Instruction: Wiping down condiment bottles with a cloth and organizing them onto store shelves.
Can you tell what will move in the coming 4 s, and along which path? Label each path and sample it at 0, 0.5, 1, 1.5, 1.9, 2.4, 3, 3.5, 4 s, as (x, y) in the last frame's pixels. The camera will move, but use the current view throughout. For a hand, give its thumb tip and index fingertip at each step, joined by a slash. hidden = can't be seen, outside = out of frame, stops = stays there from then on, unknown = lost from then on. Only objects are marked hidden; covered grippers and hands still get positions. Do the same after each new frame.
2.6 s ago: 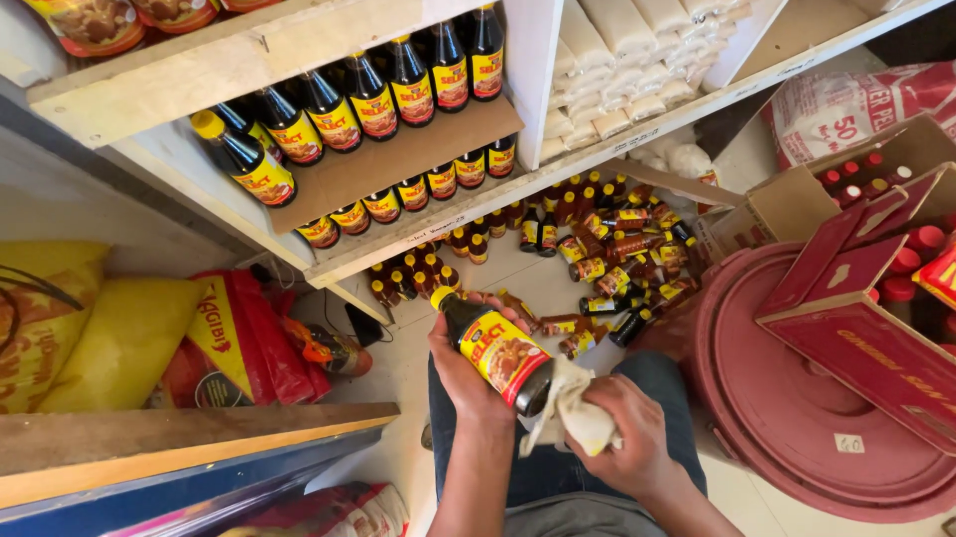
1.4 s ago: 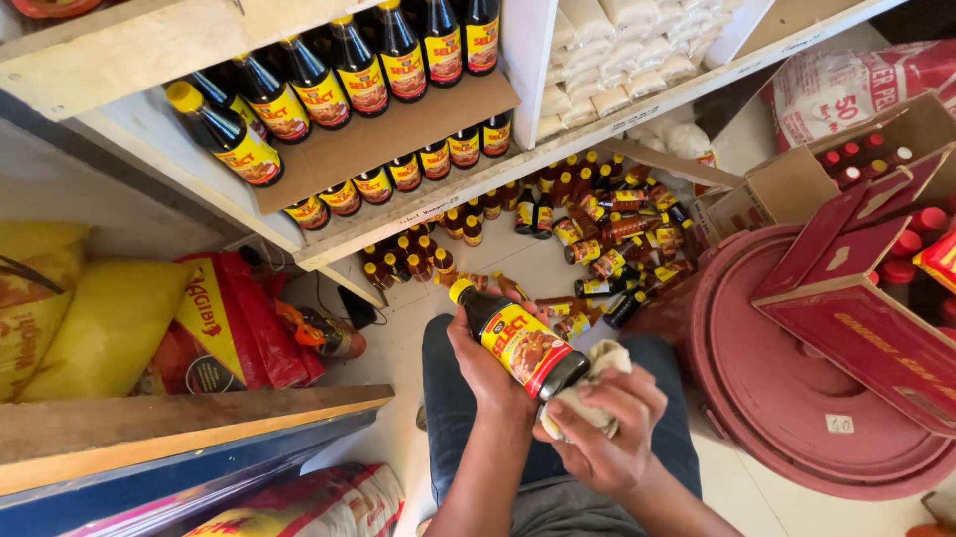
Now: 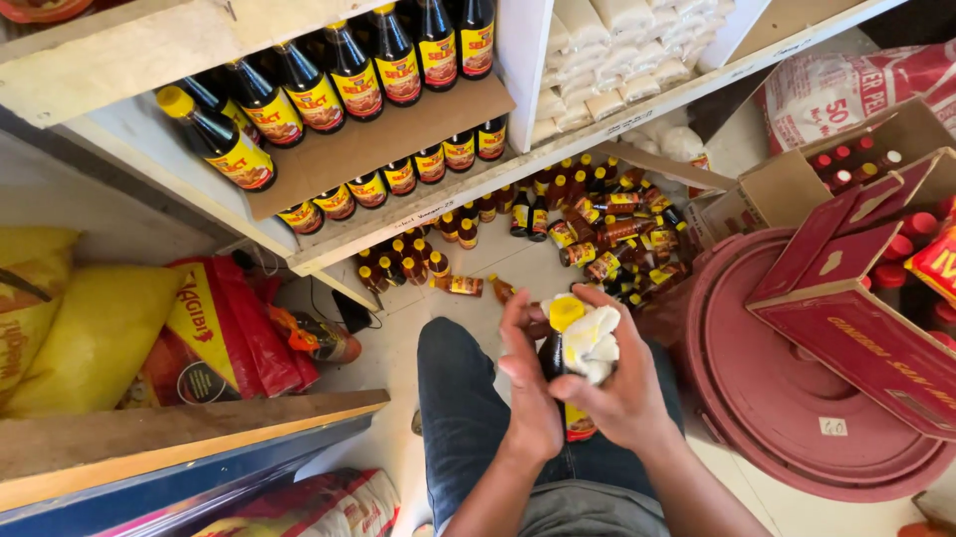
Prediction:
dark soy sauce bottle with yellow cap: (565, 365) (580, 392) (566, 379) (552, 372) (547, 369) (542, 362) (504, 339) (512, 351) (518, 350)
white wiping cloth: (589, 340) (662, 313) (602, 370) (597, 373) (591, 370) (592, 348) (568, 408) (576, 403) (571, 415)
left hand: (500, 365)/(530, 293) (519, 355)/(529, 285) (566, 391)/(532, 296) (536, 389)/(520, 282) (561, 409)/(516, 286) (550, 387)/(526, 286) (416, 302)/(478, 283) (467, 306)/(485, 298) (473, 308)/(490, 299)
right hand: (566, 371)/(582, 293) (658, 348)/(657, 262) (580, 349)/(589, 317) (612, 362)/(622, 328) (592, 333)/(612, 314) (599, 309)/(613, 282) (565, 398)/(581, 354) (557, 394)/(585, 346) (556, 409)/(574, 357)

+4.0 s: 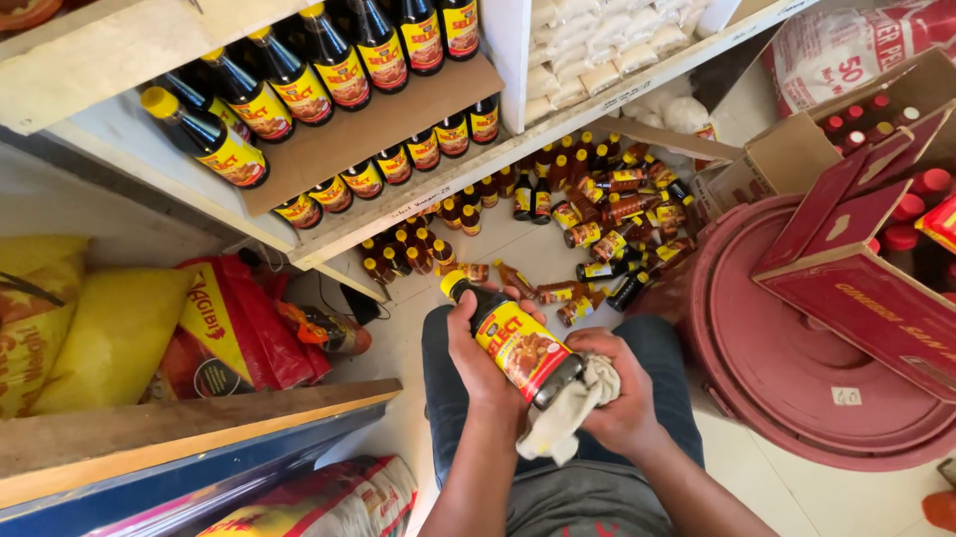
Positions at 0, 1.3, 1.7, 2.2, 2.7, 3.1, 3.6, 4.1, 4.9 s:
dark soy sauce bottle with yellow cap: (517, 342) (562, 362) (569, 363) (560, 366) (555, 372) (543, 375) (547, 379) (548, 387) (569, 358)
white wiping cloth: (572, 406) (594, 382) (606, 374) (613, 382) (616, 392) (613, 383) (617, 382) (620, 387) (624, 350)
left hand: (470, 300)/(488, 291) (535, 317)/(549, 303) (549, 321)/(561, 298) (531, 319)/(564, 291) (514, 323)/(570, 302) (500, 328)/(558, 305) (501, 330)/(562, 313) (502, 331)/(566, 319) (541, 341)/(561, 292)
right hand: (558, 400)/(574, 348) (561, 405)/(559, 375) (565, 388)/(568, 365) (568, 393)/(582, 385) (570, 407)/(583, 395) (562, 401)/(576, 389) (572, 403)/(578, 385) (574, 405)/(583, 394) (581, 367)/(585, 347)

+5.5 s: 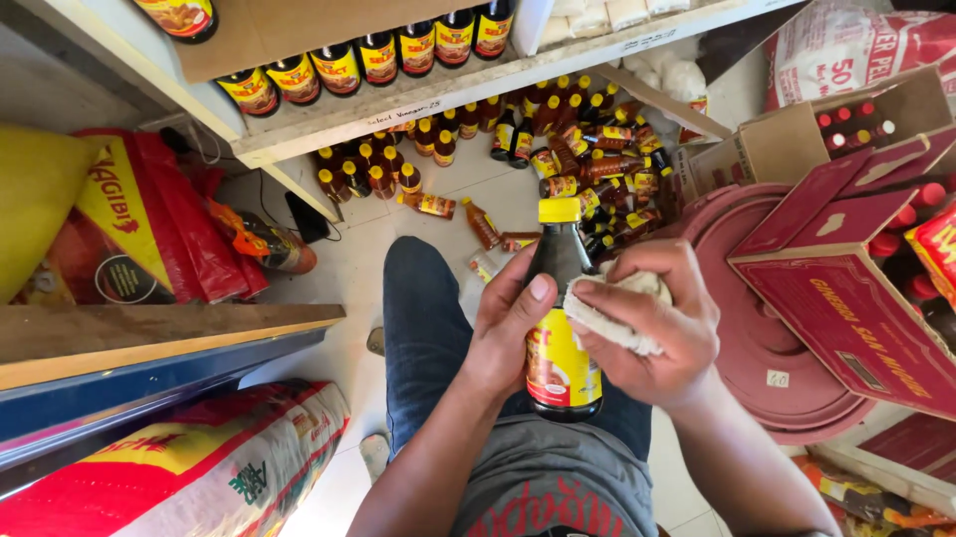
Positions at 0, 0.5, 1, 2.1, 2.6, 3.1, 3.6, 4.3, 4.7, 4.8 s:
dark soy sauce bottle with yellow cap: (563, 316) (556, 298) (542, 307) (542, 326) (538, 325) (535, 323) (533, 319) (530, 311) stops
white wiping cloth: (617, 310) (608, 324) (587, 350) (617, 327) (619, 333) (617, 333) (615, 336) (600, 371) (609, 371) (609, 369)
left hand: (546, 286)/(560, 241) (536, 294)/(558, 243) (512, 286)/(528, 260) (509, 284)/(535, 267) (503, 279)/(529, 263) (499, 280)/(526, 264) (502, 281)/(519, 257) (492, 273)/(509, 252) (476, 263)/(507, 247) (480, 263)/(507, 247)
right hand: (575, 329)/(576, 295) (572, 330)/(572, 316) (546, 365)/(551, 344) (583, 328)/(586, 323) (580, 334)/(585, 330) (583, 333)/(585, 329) (581, 337)/(590, 330) (561, 380)/(567, 369) (568, 383)/(572, 370) (573, 386)/(573, 373)

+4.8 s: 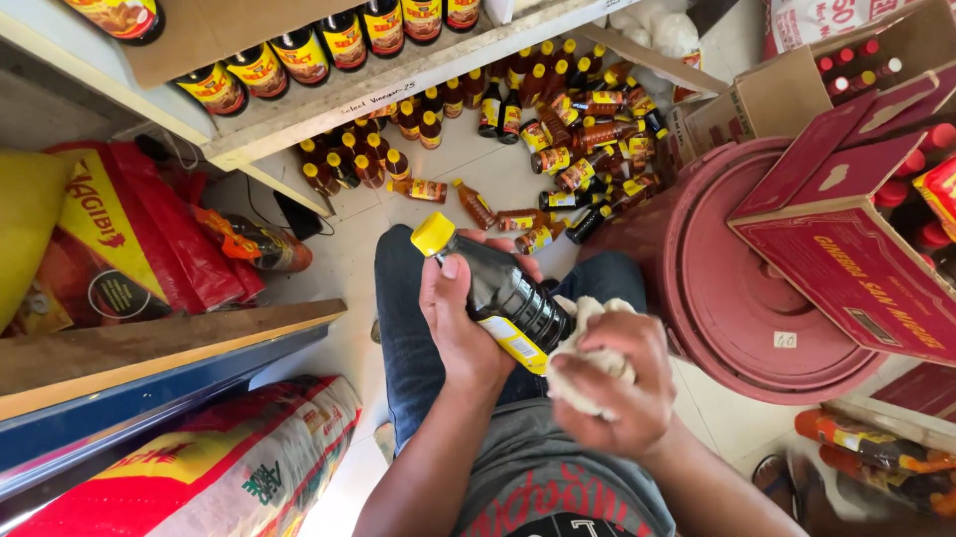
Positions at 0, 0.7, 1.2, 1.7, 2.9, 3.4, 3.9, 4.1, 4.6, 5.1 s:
dark soy sauce bottle with yellow cap: (505, 301) (512, 297) (518, 298) (512, 310) (508, 299) (508, 297) (518, 297) (535, 317) (510, 282) (512, 290)
white wiping cloth: (590, 358) (613, 335) (610, 325) (611, 335) (562, 347) (576, 335) (562, 312) (562, 292) (556, 324) (562, 321)
left hand: (449, 259)/(478, 239) (448, 258)/(485, 233) (440, 256)/(494, 231) (457, 264)/(490, 242) (465, 261)/(496, 251) (475, 266)/(495, 249) (441, 270)/(508, 240) (473, 269)/(528, 253) (479, 248)/(494, 245) (490, 252)/(510, 234)
right hand: (553, 379)/(554, 365) (583, 336)/(583, 332) (583, 334)/(584, 313) (576, 345)/(579, 323) (527, 360)/(538, 323) (523, 339)/(525, 331) (511, 321)/(510, 316) (528, 279)/(531, 253) (520, 345)/(526, 313) (534, 325)/(538, 308)

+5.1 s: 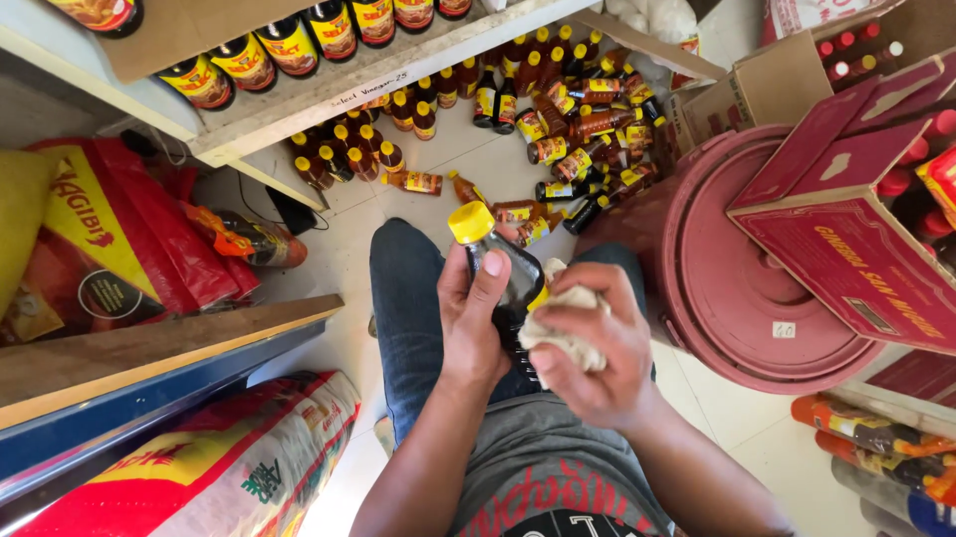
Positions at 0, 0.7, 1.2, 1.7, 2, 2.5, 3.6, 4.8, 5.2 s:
dark soy sauce bottle with yellow cap: (514, 292) (521, 302) (519, 300) (521, 301) (514, 293) (518, 288) (508, 298) (555, 330) (547, 320)
white wiping cloth: (566, 325) (584, 301) (585, 313) (591, 312) (581, 335) (586, 337) (598, 340) (607, 283) (557, 298)
left hand: (491, 254)/(511, 235) (475, 250)/(499, 234) (474, 253)/(498, 233) (474, 252)/(498, 232) (469, 249)/(497, 232) (466, 246)/(494, 228) (443, 248)/(488, 230) (510, 276)/(526, 279) (515, 314)/(506, 273)
right hand: (537, 329)/(541, 312) (551, 290)/(553, 291) (555, 308)/(551, 307) (566, 303)/(563, 305) (539, 351)/(541, 347) (541, 365)/(542, 355) (578, 362)/(566, 350) (570, 304)/(620, 212) (515, 335)/(540, 275)

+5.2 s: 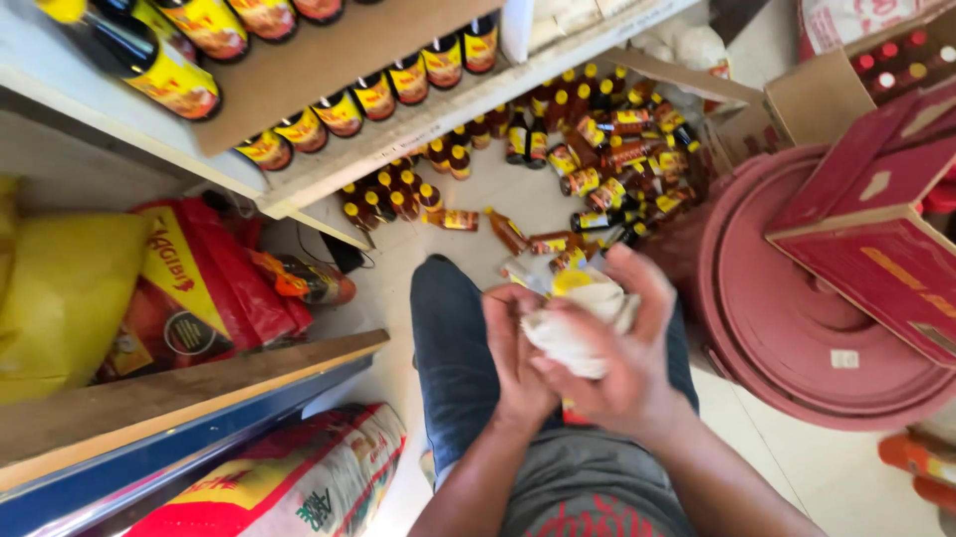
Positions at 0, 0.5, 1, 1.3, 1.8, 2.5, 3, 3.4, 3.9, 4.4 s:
dark soy sauce bottle with yellow cap: (574, 343) (579, 372) (584, 371) (543, 349) (456, 337) (247, 108) (189, 51) (190, 49) (191, 49) (187, 42)
white wiping cloth: (580, 322) (631, 313) (640, 303) (631, 312) (512, 360) (298, 148) (258, 91) (254, 87) (253, 84) (247, 82)
left hand: (542, 338)/(532, 299) (551, 313)/(550, 300) (557, 317)/(553, 301) (507, 290)/(508, 286) (410, 298)/(424, 309) (248, 144)/(228, 128) (202, 107)/(170, 79) (218, 108)/(177, 76) (224, 110)/(184, 75) (233, 127)/(180, 88)
right hand: (541, 359)/(561, 301) (616, 326)/(607, 258) (593, 312)/(593, 256) (595, 317)/(595, 293) (473, 382)/(464, 330) (267, 156)/(265, 94) (223, 96)/(214, 22) (217, 87)/(211, 15) (214, 89)/(213, 17) (225, 98)/(224, 11)

